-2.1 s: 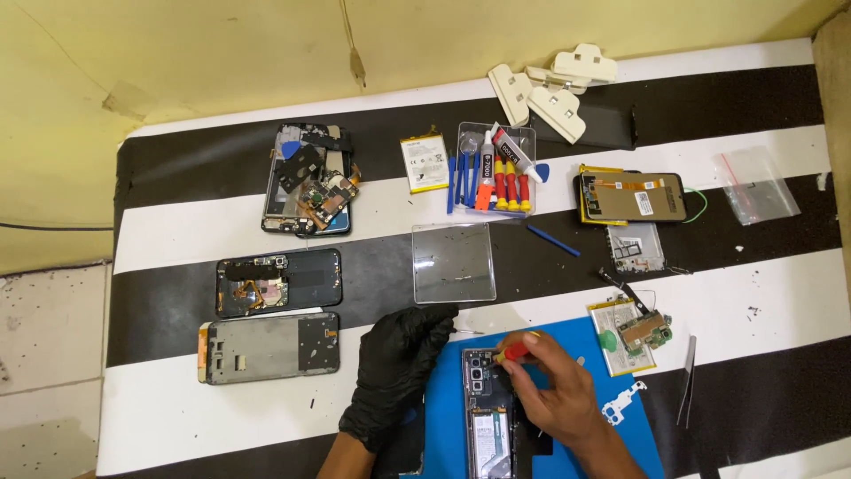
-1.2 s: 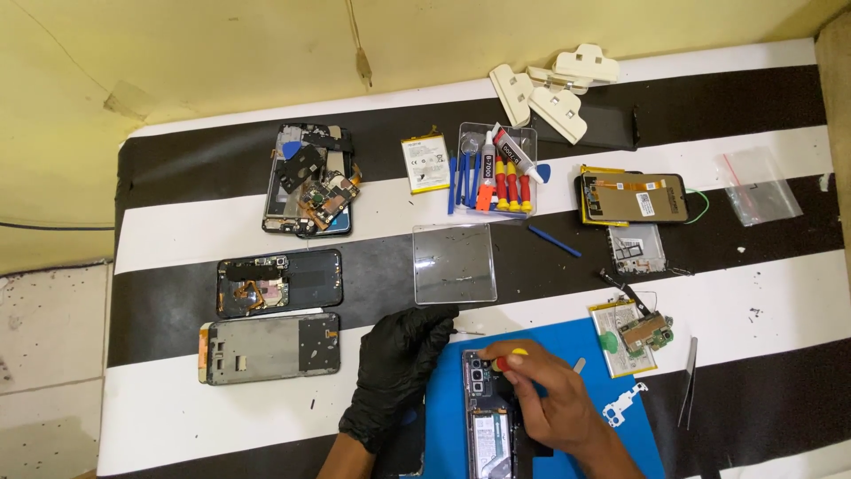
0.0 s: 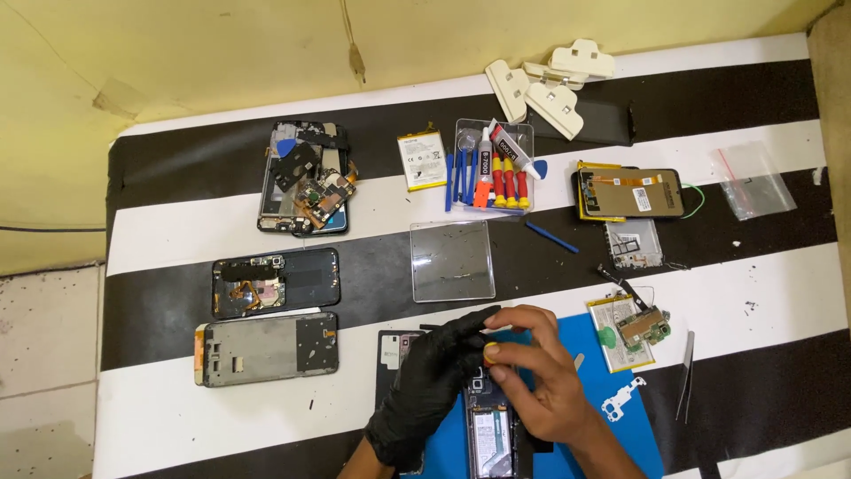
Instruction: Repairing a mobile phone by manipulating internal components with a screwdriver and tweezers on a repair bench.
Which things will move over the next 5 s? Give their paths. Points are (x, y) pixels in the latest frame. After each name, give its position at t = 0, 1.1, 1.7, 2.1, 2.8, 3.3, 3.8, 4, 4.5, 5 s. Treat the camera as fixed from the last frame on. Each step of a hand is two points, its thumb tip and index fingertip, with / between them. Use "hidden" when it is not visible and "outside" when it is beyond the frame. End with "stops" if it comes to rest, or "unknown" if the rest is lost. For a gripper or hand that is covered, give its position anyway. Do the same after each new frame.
red and yellow screwdriver: (489, 354) (435, 320) stops
metal tweezers: (577, 365) (582, 346) (536, 358) (536, 359) (537, 362) (538, 363) (530, 354) (531, 350) (530, 350) (527, 342)
left hand: (484, 350)/(494, 316) (437, 327)/(447, 302) stops
right hand: (495, 366)/(489, 352) (558, 355)/(564, 341) (521, 363)/(529, 354) (519, 365)/(529, 356) (518, 367)/(527, 358) (518, 366)/(528, 361) (517, 355)/(530, 345) (518, 353)/(529, 343) (517, 354)/(527, 342) (514, 344)/(524, 328)

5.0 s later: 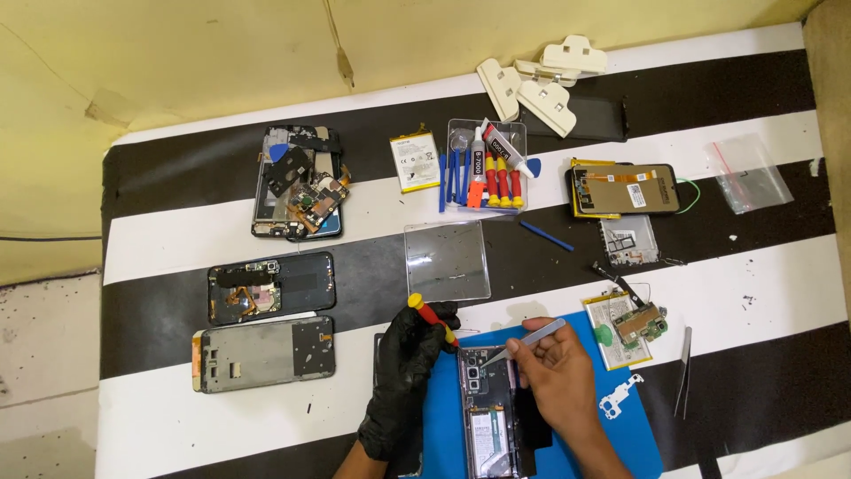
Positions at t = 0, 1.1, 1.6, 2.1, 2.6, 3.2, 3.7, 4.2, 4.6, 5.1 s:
right hand: (511, 344)/(522, 328) (515, 349)/(532, 325) (515, 356)/(531, 336) (515, 358)/(533, 343) (515, 351)/(535, 335) (515, 359)/(536, 336) (509, 359)/(523, 338) (512, 354)/(530, 339) stops

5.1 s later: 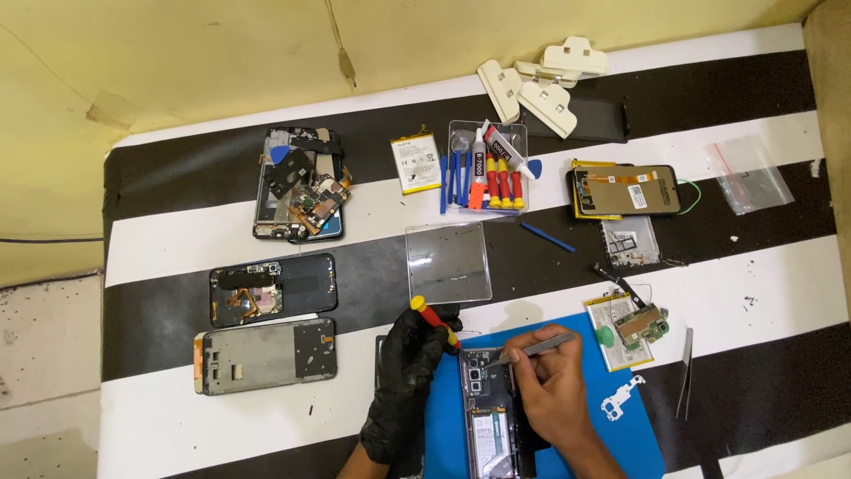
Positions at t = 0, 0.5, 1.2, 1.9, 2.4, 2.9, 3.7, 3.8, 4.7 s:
metal tweezers: (529, 351) (527, 351) (525, 348) (528, 348) (529, 352) (533, 357) (522, 371) stops
right hand: (515, 356)/(533, 339) (513, 359)/(529, 340) (513, 356)/(525, 339) (515, 352)/(532, 338) (515, 353)/(534, 340) (515, 363)/(536, 347) (498, 376)/(498, 364) stops

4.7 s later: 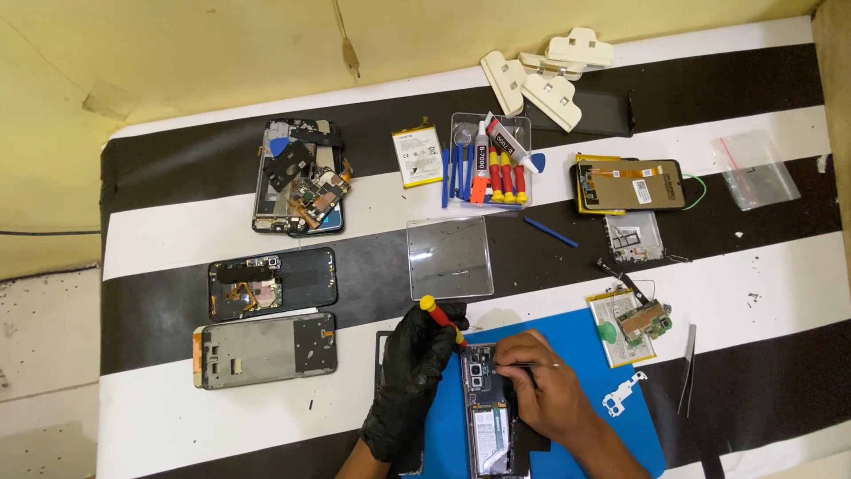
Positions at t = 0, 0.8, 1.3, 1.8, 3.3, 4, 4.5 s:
metal tweezers: (524, 365) (524, 362) (523, 362) (523, 364) (524, 364) (522, 347) (510, 329)
right hand: (502, 369)/(500, 361) (504, 367)/(504, 361) (503, 367)/(501, 358) (503, 370)/(500, 360) (501, 370)/(498, 361) (504, 358)/(500, 354) (494, 346)/(489, 345)

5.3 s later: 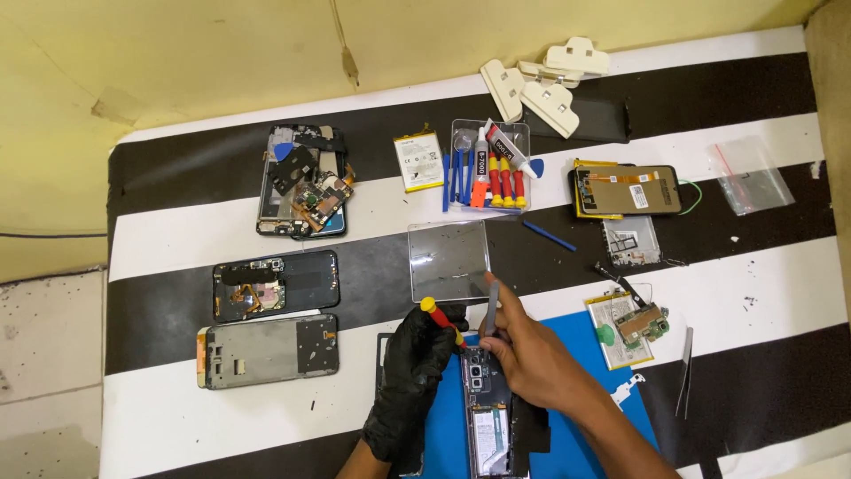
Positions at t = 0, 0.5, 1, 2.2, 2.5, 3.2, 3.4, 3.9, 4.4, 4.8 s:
red and yellow screwdriver: (443, 321) (443, 321) (448, 323) (454, 328) stops
metal tweezers: (489, 314) (488, 310) (483, 307) (490, 315) (488, 321) (497, 320) (501, 319) (529, 345) stops
left hand: (450, 331)/(455, 308) (449, 331)/(454, 308) (457, 333)/(462, 313) (464, 338)/(470, 315) (470, 342)/(470, 326) (465, 342)/(467, 318) stops
right hand: (482, 344)/(488, 274) (480, 341)/(488, 270) (480, 339)/(479, 279) (483, 345)/(478, 301) (485, 344)/(473, 302) (489, 349)/(490, 309) (490, 351)/(492, 311) (512, 363)/(528, 338) (506, 361)/(525, 348) (506, 362)/(525, 348)

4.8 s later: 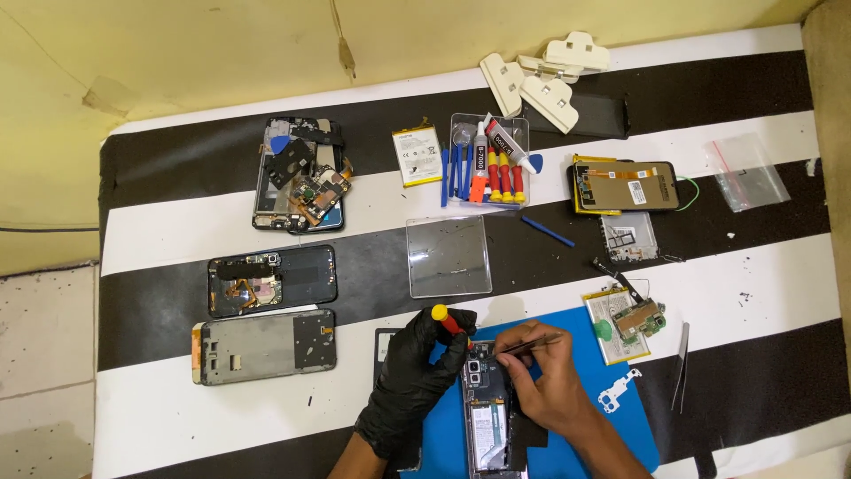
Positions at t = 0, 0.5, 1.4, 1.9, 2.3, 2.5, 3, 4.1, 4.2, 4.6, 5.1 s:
red and yellow screwdriver: (452, 326) (450, 324) (432, 317) (432, 318) (439, 321) (431, 319) stops
metal tweezers: (528, 345) (606, 331) (567, 337) (516, 342) (517, 345) (507, 345) (502, 344) (492, 341) (492, 340) (488, 339) (486, 340)
left hand: (465, 338)/(467, 315) (466, 338)/(467, 315) (444, 326)/(449, 309) (446, 329)/(446, 305) (453, 334)/(454, 311) (443, 331)/(445, 305) stops
right hand: (504, 358)/(524, 345) (579, 335)/(609, 328) (538, 347)/(563, 332) (498, 357)/(517, 334) (493, 359)/(510, 335) (486, 356)/(492, 339) (482, 358)/(493, 334) (477, 357)/(485, 335) (477, 357)/(484, 335) stops

